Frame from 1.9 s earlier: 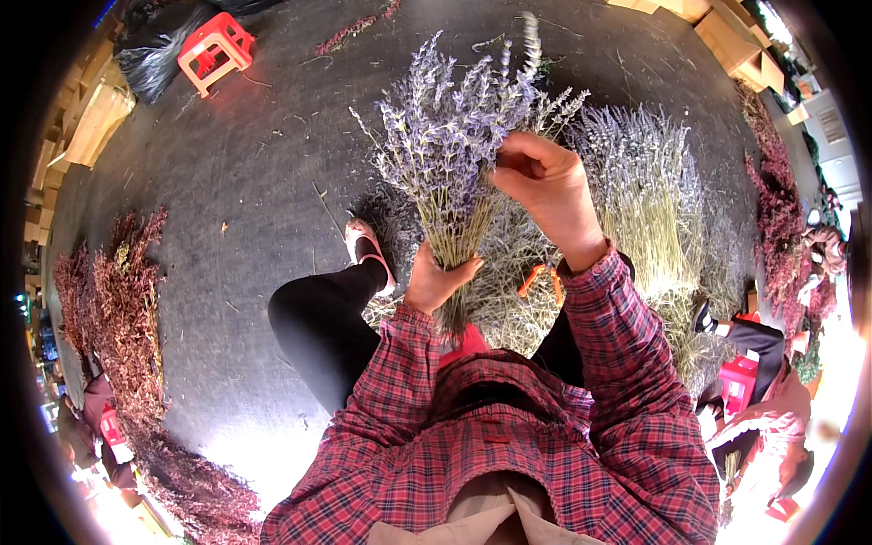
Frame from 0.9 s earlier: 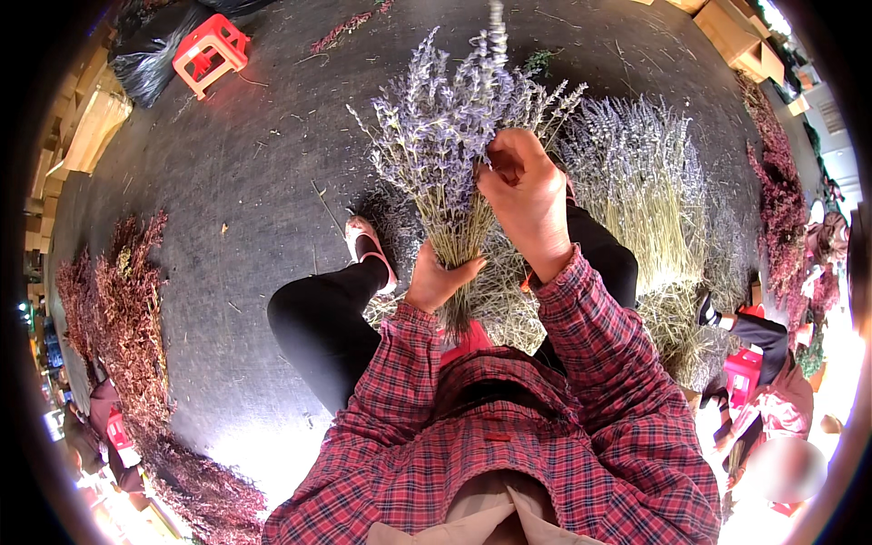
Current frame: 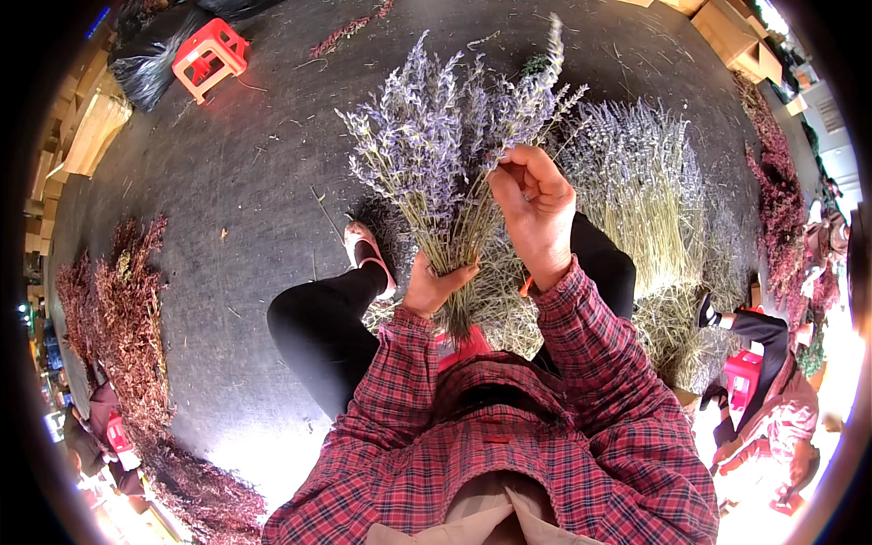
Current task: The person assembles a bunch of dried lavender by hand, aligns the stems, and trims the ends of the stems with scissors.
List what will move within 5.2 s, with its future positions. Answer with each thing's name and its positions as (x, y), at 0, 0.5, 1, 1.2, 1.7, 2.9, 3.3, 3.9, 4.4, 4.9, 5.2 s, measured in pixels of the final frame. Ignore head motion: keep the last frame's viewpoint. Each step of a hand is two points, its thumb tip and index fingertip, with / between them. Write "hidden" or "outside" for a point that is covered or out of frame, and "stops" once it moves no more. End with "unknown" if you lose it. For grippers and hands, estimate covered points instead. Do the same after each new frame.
bunch of dried lavender: (443, 177) (448, 174) (458, 174) (459, 176) (459, 175) (454, 180) (463, 178) (453, 178) (470, 193) (497, 234) (494, 248)
left hand: (471, 268)/(468, 246) (471, 266)/(469, 246) (471, 264)/(470, 249) (471, 264)/(470, 251) (473, 268)/(471, 250) (476, 268)/(470, 247) (477, 269)/(474, 252) (473, 267)/(470, 252) (482, 280)/(482, 265) (492, 327)/(496, 285) (499, 335)/(503, 294)
right hand: (492, 174)/(500, 160) (499, 173)/(505, 166) (525, 151)/(528, 155) (527, 153)/(529, 154) (542, 158)/(552, 163) (500, 202)/(501, 197) (511, 206)/(509, 198) (515, 202)/(519, 187) (526, 231)/(529, 209) (549, 279)/(560, 249) (551, 278)/(563, 253)

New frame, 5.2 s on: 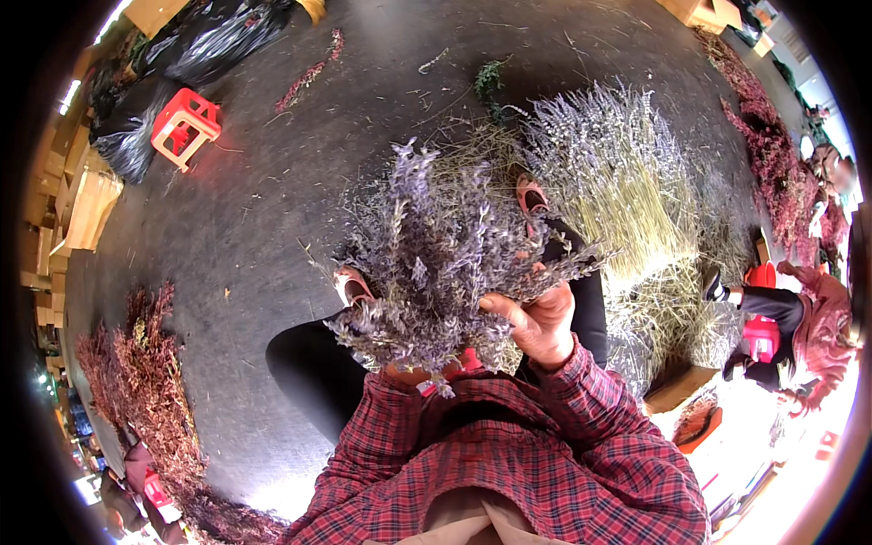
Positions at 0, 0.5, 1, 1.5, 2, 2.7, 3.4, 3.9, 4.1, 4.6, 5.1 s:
bunch of dried lavender: (436, 279) (398, 228) (373, 141) (315, 211) (349, 224) (326, 235) (351, 244) (356, 242) (358, 242) stops
left hand: (468, 357)/(467, 317) (445, 317)/(441, 301) (429, 268)/(437, 223) (408, 251)/(379, 210) (398, 261)/(403, 234) (404, 271)/(388, 247) (443, 296)/(424, 261) (441, 298)/(425, 266) (442, 301)/(428, 267) (449, 300)/(432, 264) (445, 301)/(437, 272)
right hand: (477, 303)/(483, 277) (501, 295)/(497, 226) (421, 318)/(427, 213) (425, 273)/(431, 244) (436, 287)/(439, 261) (427, 279)/(421, 263) (399, 273)/(401, 270) (404, 264)/(404, 247) (405, 263)/(406, 249) (407, 272)/(409, 267) (416, 244)/(420, 219)

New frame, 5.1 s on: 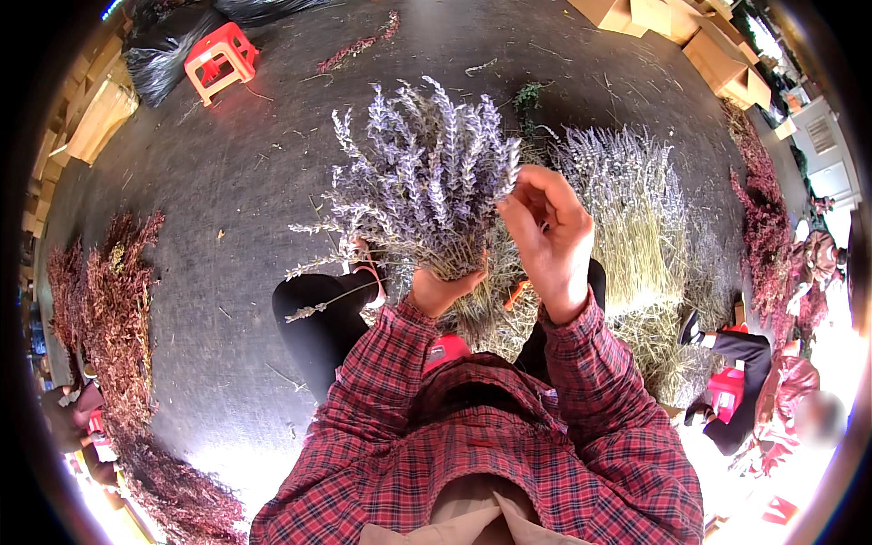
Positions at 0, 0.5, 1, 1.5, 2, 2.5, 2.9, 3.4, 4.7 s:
left hand: (480, 274)/(478, 247) (485, 279)/(484, 253) (487, 285)/(483, 249) (503, 291)/(488, 236) (499, 286)/(490, 247) (497, 291)/(492, 253) (507, 284)/(498, 247) (500, 285)/(497, 255) (497, 286)/(496, 256)
right hand: (505, 201)/(515, 181) (506, 199)/(513, 188) (497, 229)/(509, 187) (469, 256)/(478, 215) (496, 236)/(499, 207) (480, 243)/(487, 222) (466, 252)/(471, 232) (497, 221)/(502, 207) (498, 212)/(506, 205)

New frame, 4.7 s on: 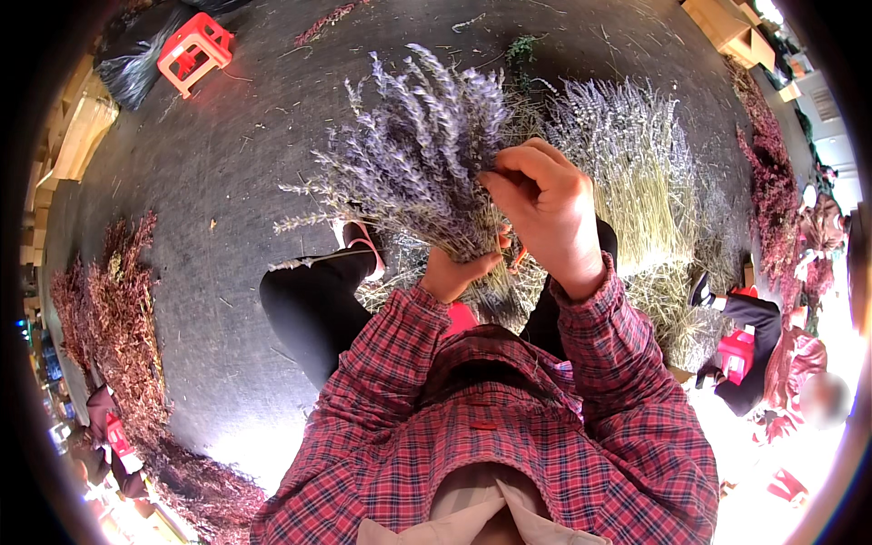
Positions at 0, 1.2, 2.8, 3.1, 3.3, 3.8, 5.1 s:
bunch of dried lavender: (429, 169) (425, 176) (452, 177) (480, 190) (468, 185) (521, 198) (498, 188)
left hand: (498, 257)/(495, 223) (497, 266)/(491, 223) (495, 252)/(492, 224) (444, 210)/(477, 184) (458, 222)/(479, 200) (483, 230)/(470, 198) (498, 291)/(501, 240)
right hand: (491, 178)/(500, 171) (491, 181)/(496, 157) (528, 240)/(531, 174) (485, 277)/(511, 188) (490, 280)/(522, 179) (463, 244)/(462, 215) (478, 277)/(468, 222)

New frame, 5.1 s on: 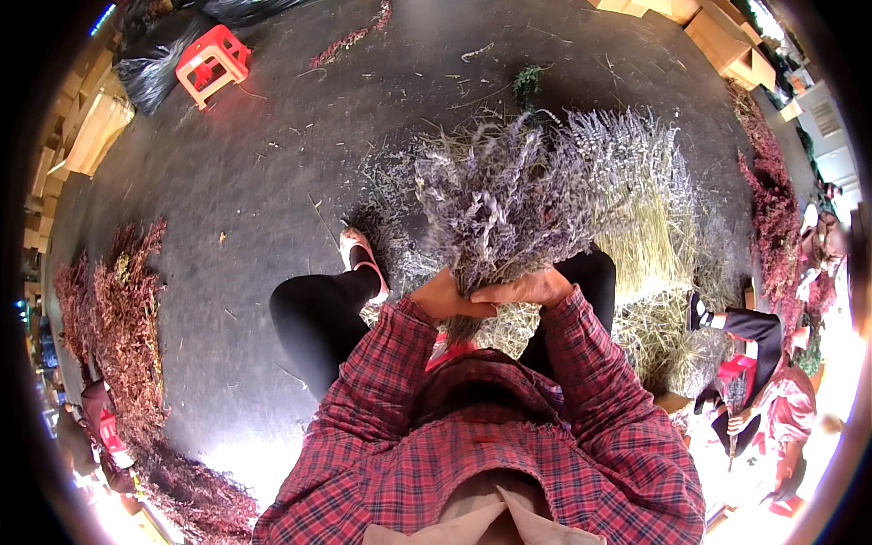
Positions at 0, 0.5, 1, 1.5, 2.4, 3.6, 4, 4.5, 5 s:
bunch of dried lavender: (497, 218) (462, 203) (444, 189) (454, 189) (459, 191) (457, 190) (460, 189) (458, 193) (448, 202)
left hand: (495, 316)/(499, 268) (492, 294)/(501, 272) (473, 255)/(471, 241) (485, 264)/(482, 244) (486, 266)/(487, 251) (485, 265)/(479, 237) (488, 269)/(479, 239) (488, 272)/(481, 242) (462, 265)/(471, 246)
right hand: (476, 301)/(468, 250) (463, 278)/(457, 245) (482, 229)/(483, 215) (491, 220)/(498, 213) unknown

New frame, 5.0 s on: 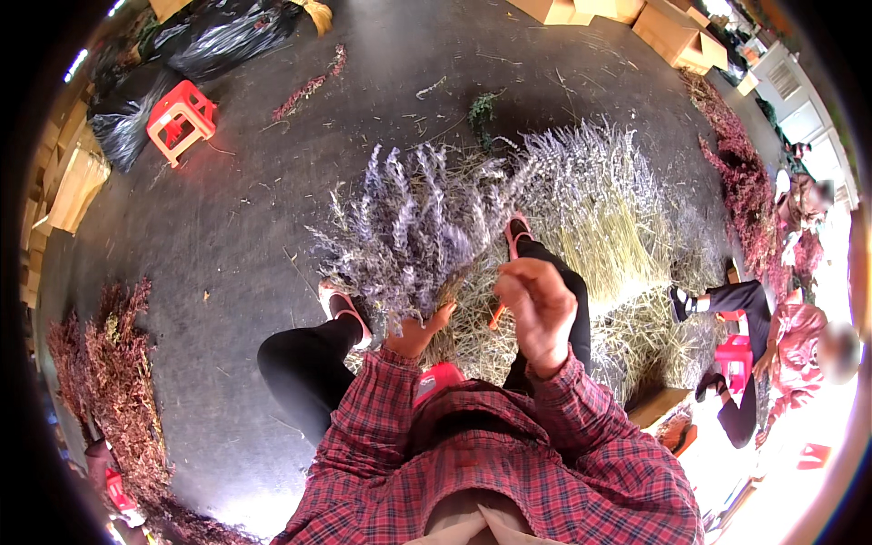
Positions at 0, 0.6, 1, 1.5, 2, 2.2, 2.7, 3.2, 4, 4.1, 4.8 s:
bunch of dried lavender: (411, 245) (485, 262) (496, 268) (559, 290) (594, 342) (603, 364) (618, 369) (608, 374) (599, 382) stops
left hand: (433, 303)/(440, 284) (464, 328)/(471, 301) (484, 329)/(484, 300) (519, 348)/(526, 321) (525, 380)/(540, 358) (529, 388)/(546, 368) (537, 389)/(561, 367) (532, 383)/(552, 369) (532, 385)/(559, 372) (534, 386)/(561, 372) (539, 386)/(567, 363)
right hand: (499, 281)/(503, 267) (567, 237)/(565, 214) (566, 221)/(561, 203) (687, 247)/(622, 203) (715, 303)/(671, 257) (673, 342)/(664, 320) (681, 364)/(673, 336) (659, 362)/(658, 343) (640, 374)/(647, 362) (641, 373)/(647, 362) (641, 376)/(652, 350)

